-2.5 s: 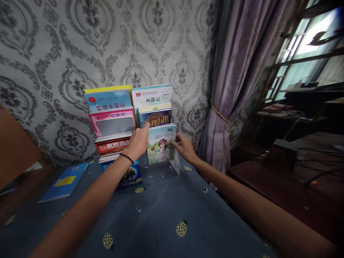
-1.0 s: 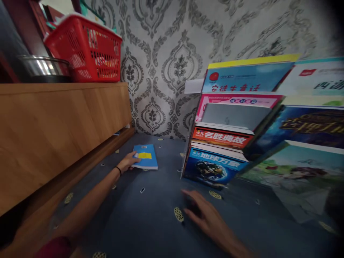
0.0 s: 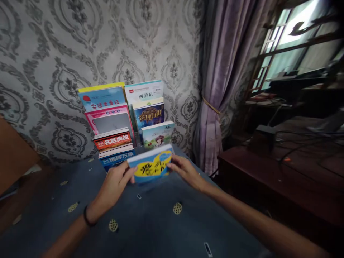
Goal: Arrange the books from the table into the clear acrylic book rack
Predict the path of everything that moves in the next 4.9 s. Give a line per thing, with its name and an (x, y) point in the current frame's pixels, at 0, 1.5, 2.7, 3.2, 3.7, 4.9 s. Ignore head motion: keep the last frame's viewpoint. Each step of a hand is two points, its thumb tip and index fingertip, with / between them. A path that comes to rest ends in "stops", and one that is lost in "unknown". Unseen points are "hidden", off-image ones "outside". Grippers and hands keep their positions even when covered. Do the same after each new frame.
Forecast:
blue and yellow book: (152, 165) (163, 141) (163, 153) stops
left hand: (135, 166)/(133, 180) (151, 140)/(151, 143) unknown
right hand: (166, 164)/(162, 163) (172, 141)/(168, 138) (174, 151)/(170, 147) (167, 129)/(164, 129) (165, 127)/(169, 128) (157, 130)/(153, 129)

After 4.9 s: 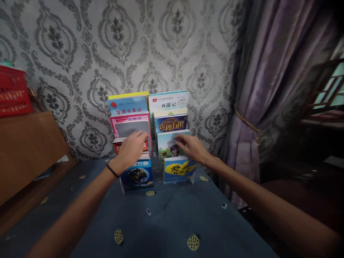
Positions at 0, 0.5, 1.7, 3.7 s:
dark navy book with gold title: (171, 125) (171, 125) (171, 127) (171, 144)
left hand: (144, 139)/(150, 140) (161, 147)/(170, 137) (163, 147)/(168, 143) (160, 139)/(164, 128)
right hand: (177, 143)/(173, 141) (175, 122)/(172, 116) (172, 123)/(172, 121) (171, 133)/(175, 135)

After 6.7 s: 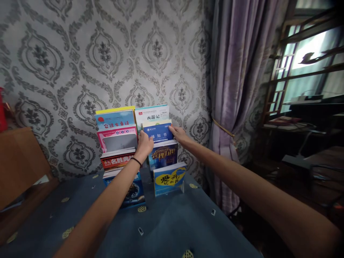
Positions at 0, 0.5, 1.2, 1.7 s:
left hand: (152, 137)/(148, 130) (154, 144)/(143, 133) (153, 146)/(145, 131) (153, 149)/(146, 133)
right hand: (167, 126)/(169, 134) (167, 130)/(168, 130) (173, 134)/(169, 132) (177, 139)/(173, 138)

